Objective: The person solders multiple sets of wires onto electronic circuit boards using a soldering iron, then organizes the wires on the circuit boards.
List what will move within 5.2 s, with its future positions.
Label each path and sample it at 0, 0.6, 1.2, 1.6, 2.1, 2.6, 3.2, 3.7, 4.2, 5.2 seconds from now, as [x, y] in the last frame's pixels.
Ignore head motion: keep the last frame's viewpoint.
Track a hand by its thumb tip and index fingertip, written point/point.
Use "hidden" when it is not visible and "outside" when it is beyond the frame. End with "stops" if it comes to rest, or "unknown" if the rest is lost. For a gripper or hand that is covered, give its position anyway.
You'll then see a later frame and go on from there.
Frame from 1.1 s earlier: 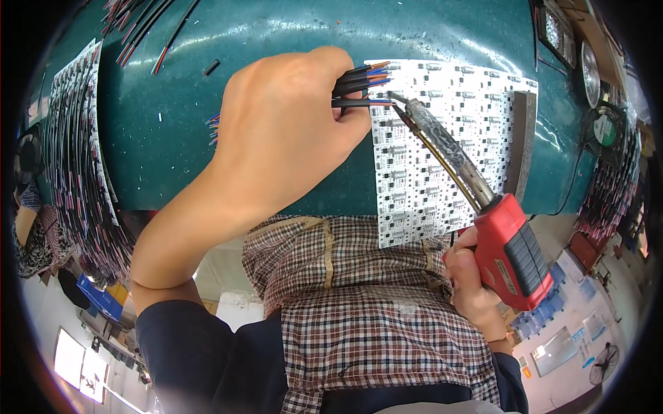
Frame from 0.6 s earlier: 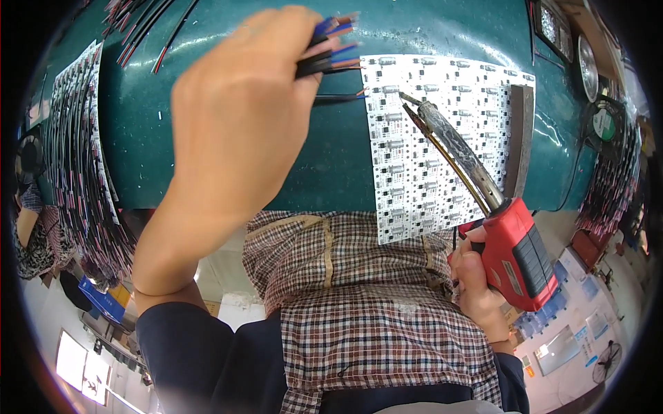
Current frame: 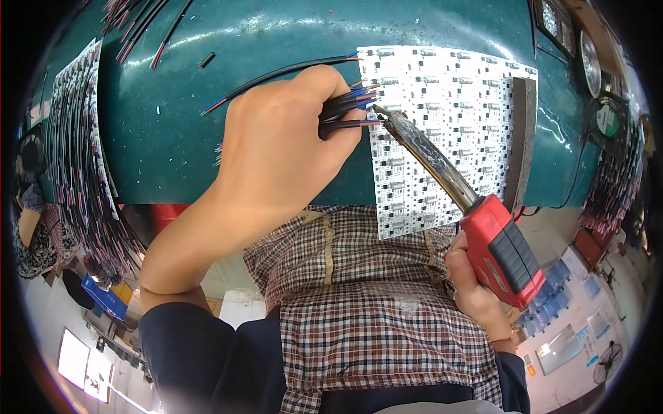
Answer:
red soldering gun: [477, 210] [477, 214] [480, 213] [472, 205] [471, 206] [486, 213] [474, 224] [463, 216] [469, 220] [487, 225]
bundle of black wires: [337, 105] [337, 103] [339, 98] [345, 103] [345, 100] [330, 85] [335, 126] [340, 129] [341, 127] [338, 110]
black wire with red and blue ends: [340, 124] [340, 122] [341, 119] [348, 128] [348, 124] [287, 105] stops
black wire with red and blue ends: hidden hidden hidden hidden hidden hidden [337, 146] [340, 151] [342, 149] [240, 147]
left hand: [352, 115]/[334, 106] [351, 113]/[336, 105] [349, 114]/[336, 106] [351, 114]/[333, 106] [349, 111]/[332, 103] [339, 93]/[331, 85] [354, 132]/[338, 125] [356, 129]/[333, 132] [354, 131]/[333, 129] [337, 114]/[332, 104]
right hand: [440, 260]/[444, 239] [441, 262]/[445, 240] [439, 263]/[443, 242] [436, 257]/[441, 238] [437, 258]/[441, 239] [453, 255]/[455, 256] [438, 267]/[446, 243] [431, 261]/[436, 241] [435, 265]/[441, 242] [447, 265]/[456, 241]

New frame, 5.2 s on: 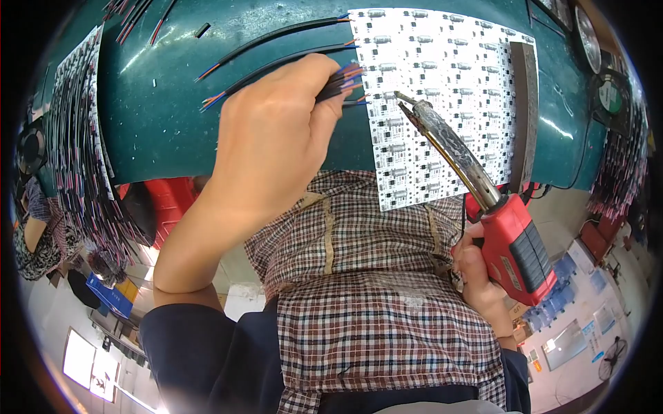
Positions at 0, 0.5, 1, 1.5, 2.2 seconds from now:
red soldering gun: [495, 209] [477, 214] [470, 209] [470, 209] [471, 216]
bundle of black wires: [331, 85] [341, 123] [340, 120] [340, 116] [338, 115]
left hand: [331, 88]/[326, 79] [357, 124]/[339, 119] stops
right hand: [454, 253]/[463, 227] [441, 259]/[448, 239] stops

